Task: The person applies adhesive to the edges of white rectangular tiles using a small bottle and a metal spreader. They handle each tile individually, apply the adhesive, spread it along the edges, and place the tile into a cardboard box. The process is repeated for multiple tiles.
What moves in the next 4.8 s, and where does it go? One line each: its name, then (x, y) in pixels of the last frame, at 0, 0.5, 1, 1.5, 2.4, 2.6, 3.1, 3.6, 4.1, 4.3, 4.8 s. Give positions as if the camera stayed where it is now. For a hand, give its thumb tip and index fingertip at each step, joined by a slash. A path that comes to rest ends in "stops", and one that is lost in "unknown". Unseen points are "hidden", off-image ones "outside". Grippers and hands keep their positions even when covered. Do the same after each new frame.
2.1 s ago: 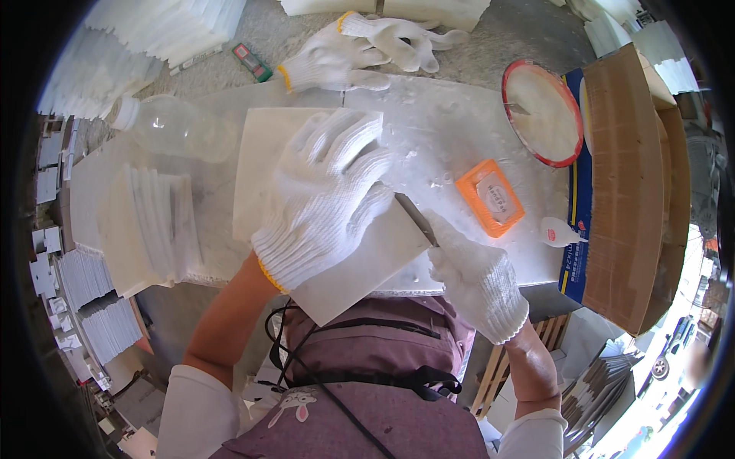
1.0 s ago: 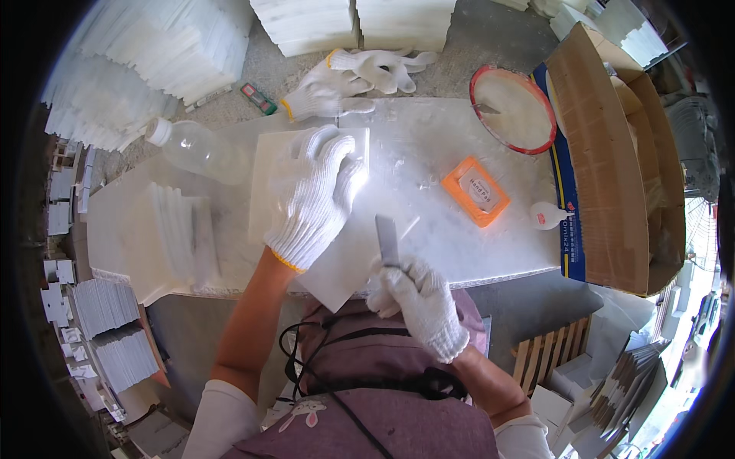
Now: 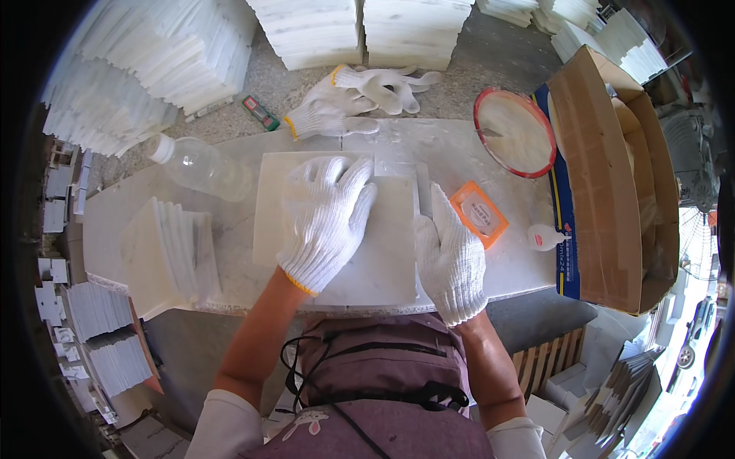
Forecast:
white square marble tile: (350, 239) (351, 240) (351, 239) (354, 238) (356, 239) (354, 241) (350, 240) (344, 242) (322, 197) (330, 211) (342, 212)
flat metal blade spreader: (424, 192) (420, 190) (420, 190) (406, 189) (420, 190) (399, 183) (451, 224) (484, 226) (480, 221) (461, 216) (375, 227)
left hand: (368, 191)/(367, 167) (368, 192)/(368, 169) (365, 202)/(368, 167) (366, 210)/(370, 175) (367, 209)/(370, 175) (366, 207)/(367, 176) (390, 260)/(386, 208) (367, 293)/(391, 262) (297, 143)/(300, 137) (320, 156)/(319, 157) (370, 147)/(347, 145)
right hand: (428, 223)/(439, 191) (423, 228)/(433, 195) (424, 231)/(432, 197) (419, 228)/(420, 201) (422, 231)/(429, 201) (422, 222)/(414, 199) (447, 250)/(435, 241) (485, 247)/(474, 236) (486, 255)/(477, 237) (476, 249)/(471, 222) (423, 228)/(397, 205)

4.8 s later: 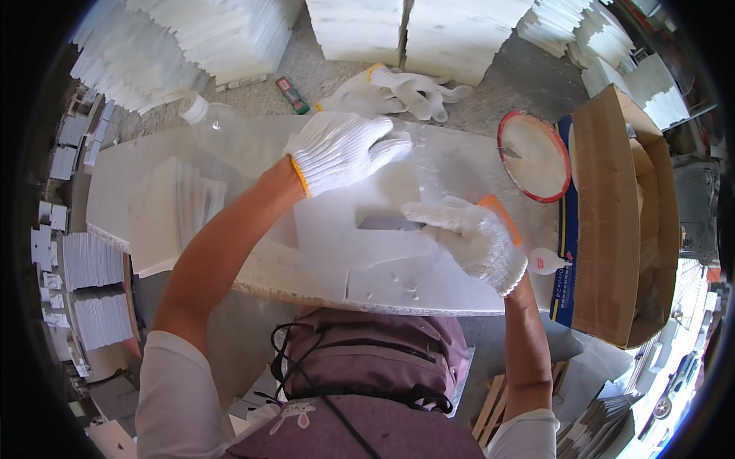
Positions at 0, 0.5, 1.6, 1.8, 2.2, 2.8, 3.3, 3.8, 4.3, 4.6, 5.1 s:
flat metal blade spreader: (388, 223) (377, 239) (413, 231) (410, 217) (417, 212) (397, 221) (388, 229) (393, 207) (403, 226) (403, 220) (421, 295)
left hand: (396, 147)/(374, 141) (396, 149)/(384, 138) (380, 140)/(368, 133) (376, 136)/(367, 129) (369, 134)/(356, 136) (371, 131)/(358, 131) (380, 129)/(355, 132) (393, 132)/(352, 138) (391, 130)/(354, 135) (385, 128)/(356, 133) (353, 111)/(352, 117)
right hand: (434, 231)/(413, 206) (438, 242)/(397, 221) (439, 264)/(433, 235) (435, 256)/(433, 226) (428, 252)/(434, 222) (422, 255)/(420, 227) (432, 252)/(418, 225) (441, 227)/(419, 202) (443, 240)/(428, 217) (445, 242)/(430, 218) (442, 328)/(439, 286)

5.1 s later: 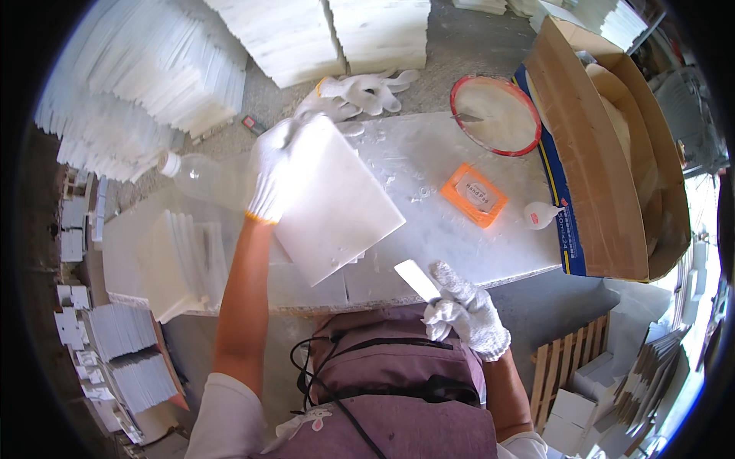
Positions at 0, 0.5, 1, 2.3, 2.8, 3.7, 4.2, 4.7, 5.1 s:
white square marble tile: (330, 201) (290, 198) (308, 197) (322, 200) stops
flat metal blade spreader: (417, 280) (361, 214) (277, 220) (246, 129) (267, 180) (290, 205) (293, 207) (297, 191) (282, 170)
left hand: (307, 126)/(310, 131) (230, 127)/(269, 130) (247, 131)/(274, 135) (264, 130)/(281, 137) (274, 128)/(283, 134) (259, 121)/(285, 130) (263, 119)/(286, 127) (259, 120)/(283, 132) (262, 120)/(283, 136)
right hand: (445, 309)/(433, 268) (400, 224)/(386, 207) (349, 222)/(305, 203) (291, 136)/(273, 118) (322, 183)/(300, 164) (380, 212)/(322, 194) (383, 217)/(329, 197) (381, 208)/(331, 183) (358, 185)/(319, 165)

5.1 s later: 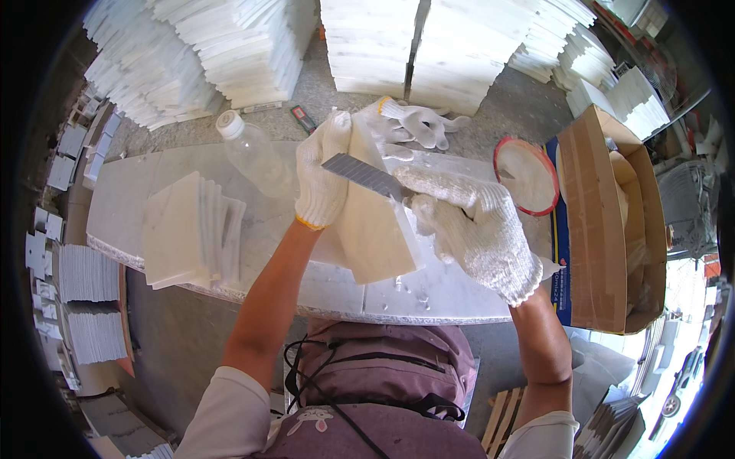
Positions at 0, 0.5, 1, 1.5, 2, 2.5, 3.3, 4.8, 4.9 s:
white square marble tile: (372, 209) (370, 210) (373, 209) (371, 210) (371, 208) (373, 208) (375, 206) (373, 226) (376, 225)
flat metal blade spreader: (365, 177) (356, 154) (350, 141) (346, 139) (357, 195) (368, 241) (386, 228) (424, 216) (419, 218)
left hand: (342, 120)/(352, 142) (334, 120)/(352, 120) (336, 121)/(352, 127) (336, 122)/(353, 129) (344, 120)/(359, 138) (344, 121)/(356, 136) (346, 119)/(359, 128) (401, 167)/(388, 163) (401, 167)/(388, 164)
right hand: (433, 211)/(402, 183) (418, 186)/(393, 159) (403, 169)/(385, 147) (397, 169)/(381, 145) (420, 217)/(394, 192) (433, 257)/(406, 227) (452, 253)/(433, 219) (459, 227)/(451, 215) (456, 233)/(446, 221)

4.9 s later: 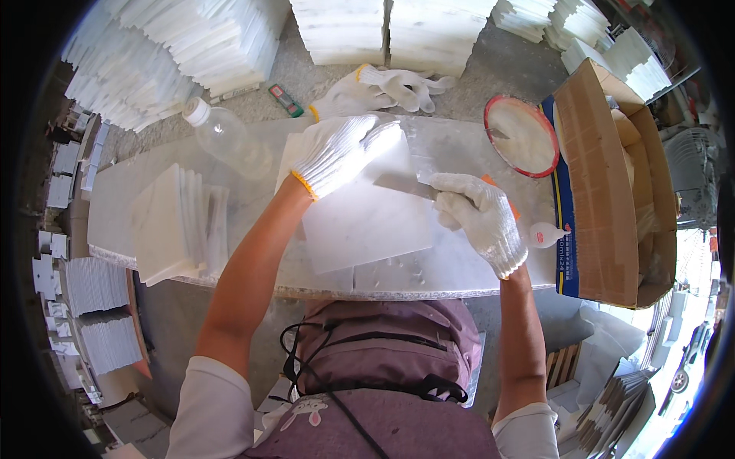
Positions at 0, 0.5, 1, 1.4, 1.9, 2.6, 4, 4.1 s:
white square marble tile: (362, 197) (360, 198) (360, 198) (365, 200) (360, 198) (359, 196) (329, 188) (328, 194)
flat metal blade spreader: (405, 186) (403, 225) (389, 194) (402, 210) (401, 232) (362, 285) (409, 149) (379, 118)
left hand: (382, 133)/(369, 132) (381, 133)/(366, 133) (386, 135)/(367, 137) (382, 134)/(369, 132) (376, 134)/(366, 128) (374, 132)/(364, 128) (329, 96)/(355, 115) (318, 109)/(342, 111)
right hand: (447, 200)/(435, 187) (445, 240)/(436, 225) (435, 200)/(420, 184) (449, 230)/(433, 210) (441, 251)/(433, 231) (401, 300)/(395, 273) (458, 198)/(455, 162) (432, 166)/(421, 144)

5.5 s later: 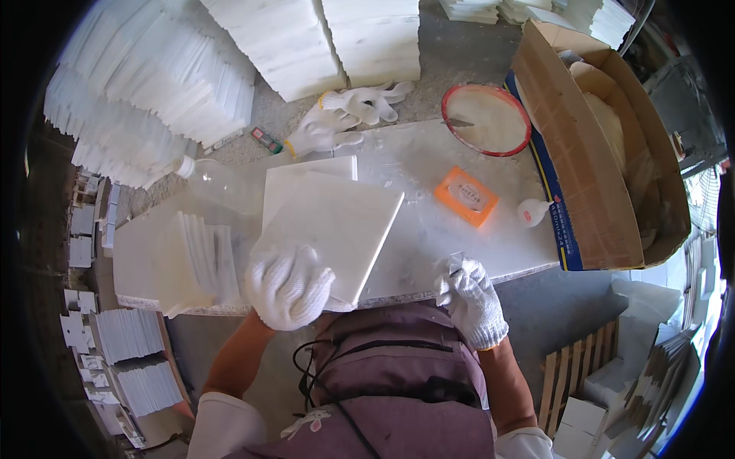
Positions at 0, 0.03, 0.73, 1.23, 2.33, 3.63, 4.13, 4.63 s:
flat metal blade spreader: (452, 265) (453, 264) (429, 231) (369, 210) (371, 221) (391, 233) (362, 293) (472, 111)
left hand: (343, 287)/(320, 267) (344, 288)/(325, 271) (319, 297)/(312, 274) (356, 294)/(349, 270) (351, 284)/(352, 270) (352, 297)/(348, 271) (337, 296)/(342, 285) (316, 305)/(323, 316)
right hand: (465, 275)/(454, 265) (463, 275)/(454, 266) (452, 255)/(444, 238) (400, 198)/(389, 190) (406, 216)/(395, 207) (434, 238)/(417, 226) (405, 303)/(382, 285) (505, 131)/(501, 122)

